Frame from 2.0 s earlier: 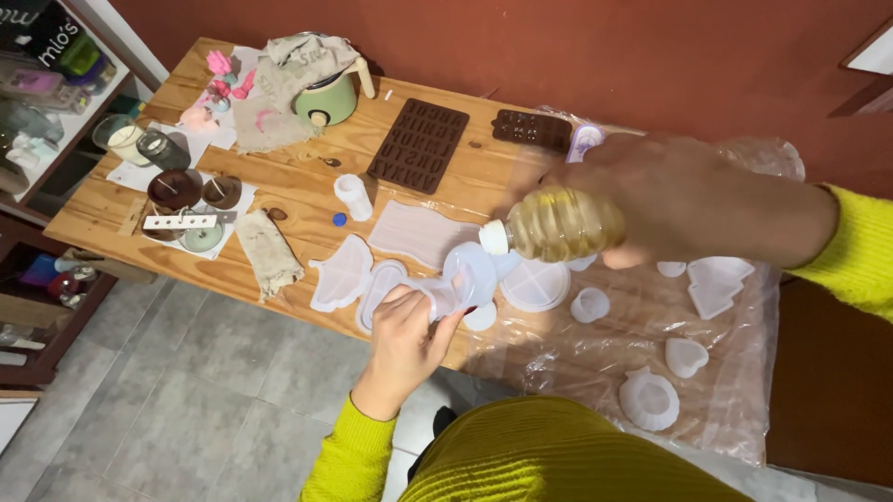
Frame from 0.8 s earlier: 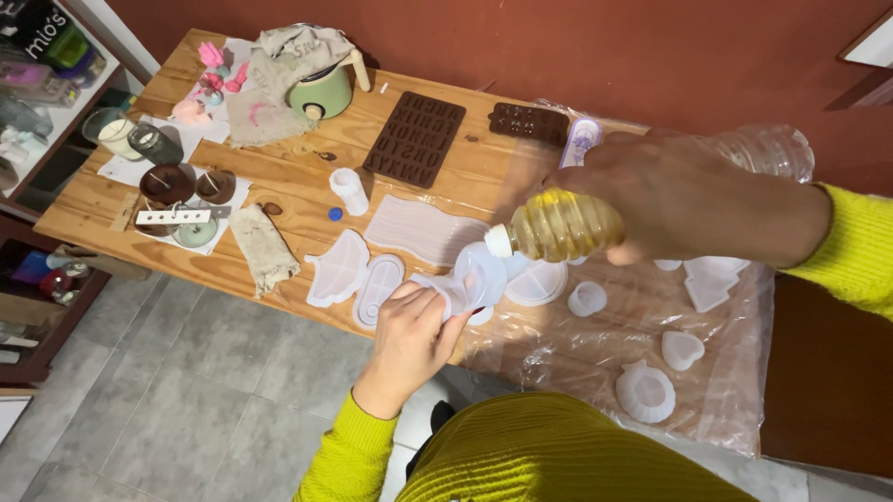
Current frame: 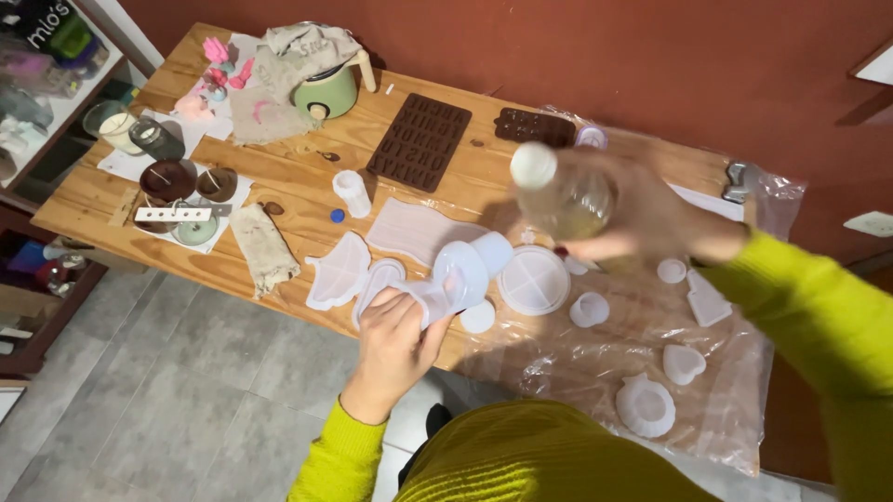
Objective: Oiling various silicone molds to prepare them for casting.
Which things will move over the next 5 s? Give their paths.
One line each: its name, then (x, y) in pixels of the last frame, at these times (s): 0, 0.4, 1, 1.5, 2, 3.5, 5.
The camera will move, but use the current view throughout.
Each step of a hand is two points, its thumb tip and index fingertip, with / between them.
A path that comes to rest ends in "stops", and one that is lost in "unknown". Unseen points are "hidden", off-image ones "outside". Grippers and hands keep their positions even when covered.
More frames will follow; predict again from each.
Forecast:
clear plastic bottle of yellow oil: (569, 198) (520, 167) (524, 175) stops
translucent bulb-shaped silicone mold: (460, 276) (453, 268) (468, 282) (490, 336) (492, 339) (510, 317) (506, 269)
left hand: (448, 308)/(439, 305) (439, 303)/(435, 292) (449, 321)/(445, 310) (479, 363)/(474, 344) (480, 371)/(471, 356) (478, 353)/(474, 317) (398, 377)/(492, 294)
right hand: (568, 255)/(537, 169) (506, 175)/(522, 138) (545, 246)/(523, 211) (519, 380)/(502, 323) (527, 403)/(520, 344) (521, 386)/(556, 340) (484, 372)/(477, 311)

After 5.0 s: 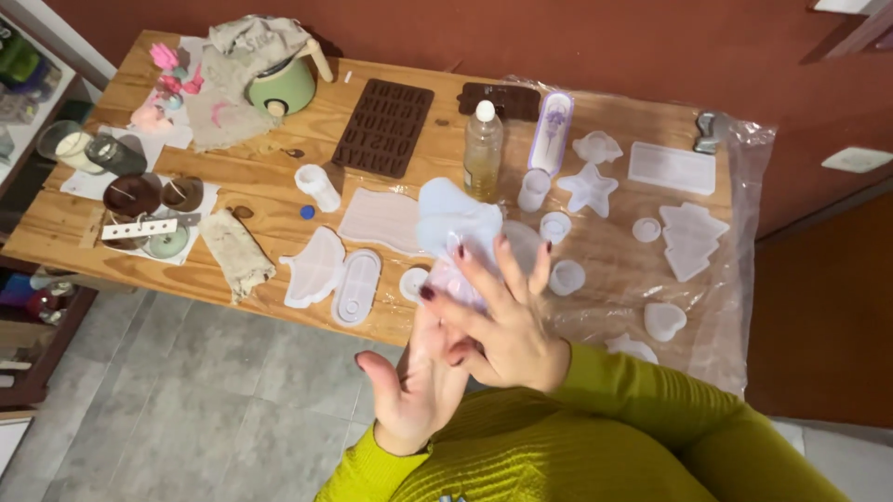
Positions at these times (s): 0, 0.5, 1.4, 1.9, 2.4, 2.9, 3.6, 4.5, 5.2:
translucent bulb-shaped silicone mold: (456, 241) (451, 231) (459, 287) (455, 308) (460, 294) (471, 308) (441, 248) (463, 275) (468, 261)
left hand: (350, 360)/(448, 268) (338, 371)/(437, 262) (410, 308)/(417, 291) (403, 315)/(410, 294) (410, 307)/(424, 300) (431, 311)/(436, 301) (421, 347)/(436, 271) (338, 364)/(446, 272) (322, 357)/(444, 259)
right hand: (445, 346)/(434, 287) (455, 341)/(444, 289) (489, 351)/(490, 242) (488, 323)/(489, 314) (469, 343)/(459, 332) (486, 301)/(494, 285) (449, 333)/(444, 270) (477, 288)/(478, 241) (465, 349)/(449, 308)

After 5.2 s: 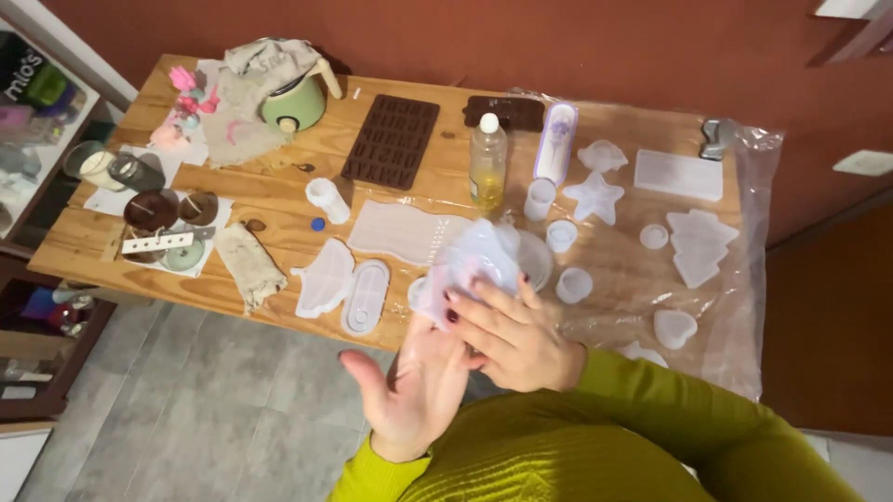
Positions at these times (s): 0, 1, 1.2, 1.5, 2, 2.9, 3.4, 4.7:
translucent bulb-shaped silicone mold: (472, 266) (457, 316) (437, 319) (469, 310) (446, 294) (458, 278) (474, 291) (472, 249)
left hand: (332, 360)/(448, 265) (443, 322)/(434, 304) (445, 323)/(439, 305) (477, 353)/(458, 295) (452, 293)/(442, 275) (459, 285)/(451, 272) (444, 313)/(447, 289) (448, 302)/(462, 271)
right hand: (472, 354)/(455, 313) (488, 325)/(494, 306) (482, 325)/(471, 294) (491, 303)/(493, 292) (472, 306)/(472, 268) (477, 311)/(470, 277) (526, 296)/(517, 286) (470, 320)/(471, 262)

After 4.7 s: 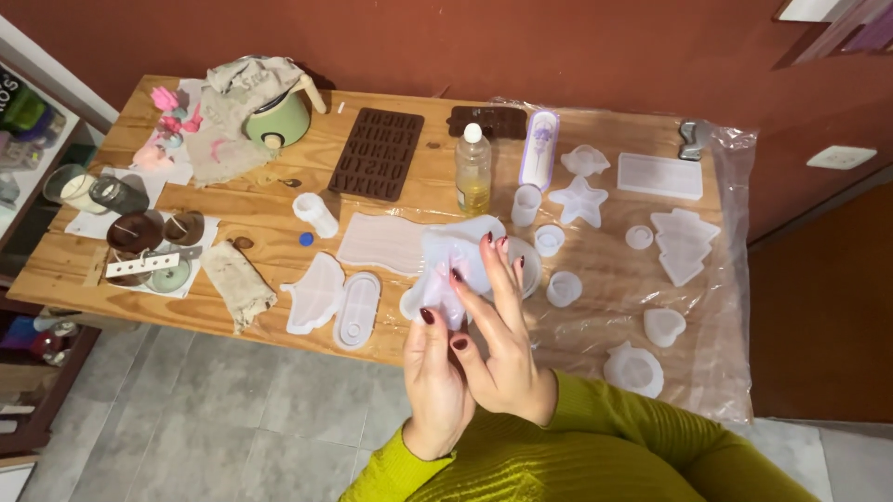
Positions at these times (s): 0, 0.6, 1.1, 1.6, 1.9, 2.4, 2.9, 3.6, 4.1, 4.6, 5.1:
translucent bulb-shaped silicone mold: (458, 262) (451, 272) (477, 283) (473, 285) (483, 302) (474, 293) (466, 256) (456, 247) (437, 250) (466, 256) (449, 258)
left hand: (434, 316)/(448, 284) (385, 326)/(451, 274) (356, 352)/(462, 289) (350, 321)/(439, 284) (473, 330)/(467, 300) (428, 304)/(452, 312) (424, 302)/(444, 277) (425, 318)/(449, 282) (451, 365)/(459, 276) (404, 375)/(465, 279) (325, 326)/(441, 253)
right hand: (456, 334)/(456, 276) (476, 313)/(468, 285) (467, 348)/(461, 319) (510, 324)/(516, 286) (518, 303)/(515, 284) (506, 297)/(506, 281) (480, 320)/(465, 304) (484, 334)/(493, 289) (487, 322)/(473, 287) (480, 344)/(469, 292) (468, 363)/(478, 275)

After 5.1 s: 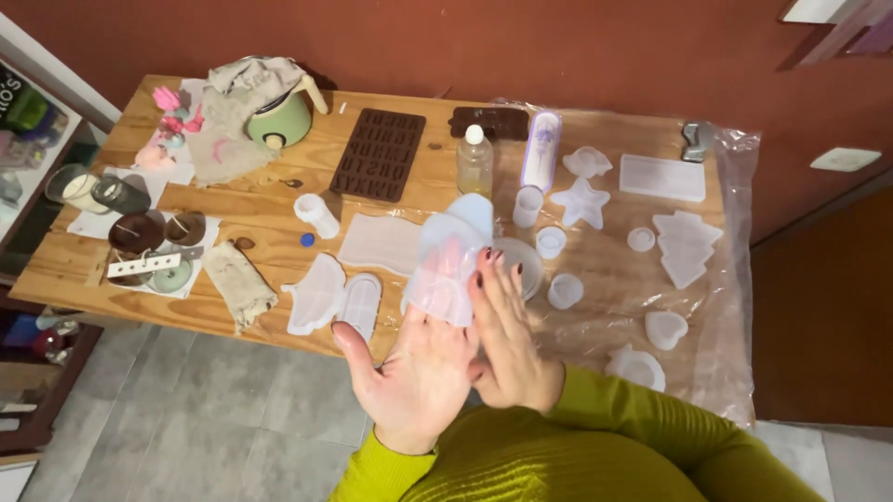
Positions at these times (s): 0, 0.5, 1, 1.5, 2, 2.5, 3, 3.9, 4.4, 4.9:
translucent bulb-shaped silicone mold: (451, 255) (457, 265) (474, 276) (498, 282) (493, 282) (482, 286) (499, 322) (481, 365) (443, 312) (463, 332)
left hand: (326, 323)/(443, 250) (497, 408)/(477, 293) (485, 396)/(479, 313) (499, 388)/(500, 334) (495, 384)/(488, 307) (482, 385)/(478, 312) (471, 404)/(480, 343) (462, 389)/(462, 354) (403, 315)/(416, 306) (446, 369)/(431, 352)
right hand: (469, 361)/(480, 272) (506, 355)/(495, 275) (561, 393)/(519, 334) (504, 378)/(493, 339) (509, 382)/(499, 365) (514, 353)/(492, 326) (508, 326)/(504, 289) (530, 301)/(513, 277) (527, 296)/(511, 273) (501, 305)/(503, 307)

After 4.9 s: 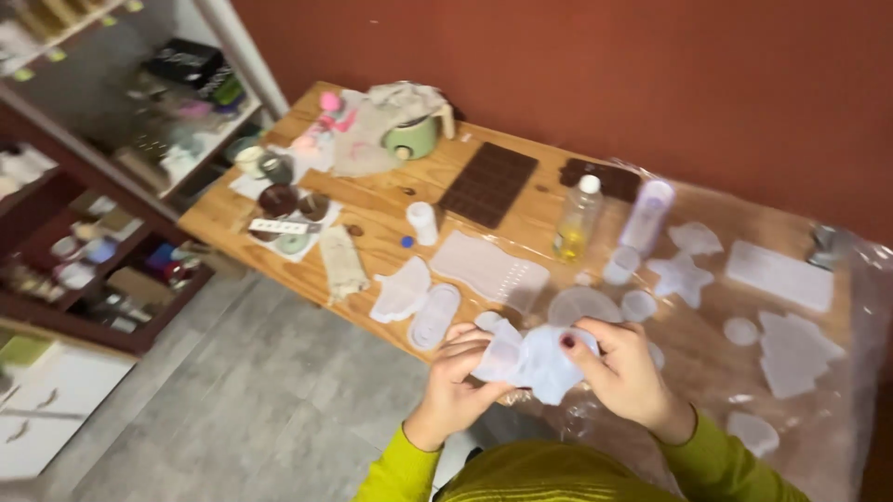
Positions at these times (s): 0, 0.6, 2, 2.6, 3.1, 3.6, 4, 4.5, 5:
translucent bulb-shaped silicone mold: (539, 358) (500, 349) (545, 353) (537, 326) (526, 321) (541, 329) (510, 332) (523, 330) (534, 338)
left hand: (519, 384)/(510, 363) (471, 359)/(472, 354) (494, 316)/(513, 326) (474, 311)/(488, 297) (469, 306)/(483, 297) (484, 306)/(508, 316) (483, 313)/(486, 296) (514, 322)/(521, 304) (519, 336)/(529, 323)
right hand: (579, 346)/(580, 349) (537, 344)/(533, 318) (559, 362)/(574, 340) (543, 366)/(561, 318) (565, 327)/(557, 308) (562, 309)/(572, 300) (537, 358)/(537, 337) (540, 344)/(553, 298) (538, 329)/(544, 306)

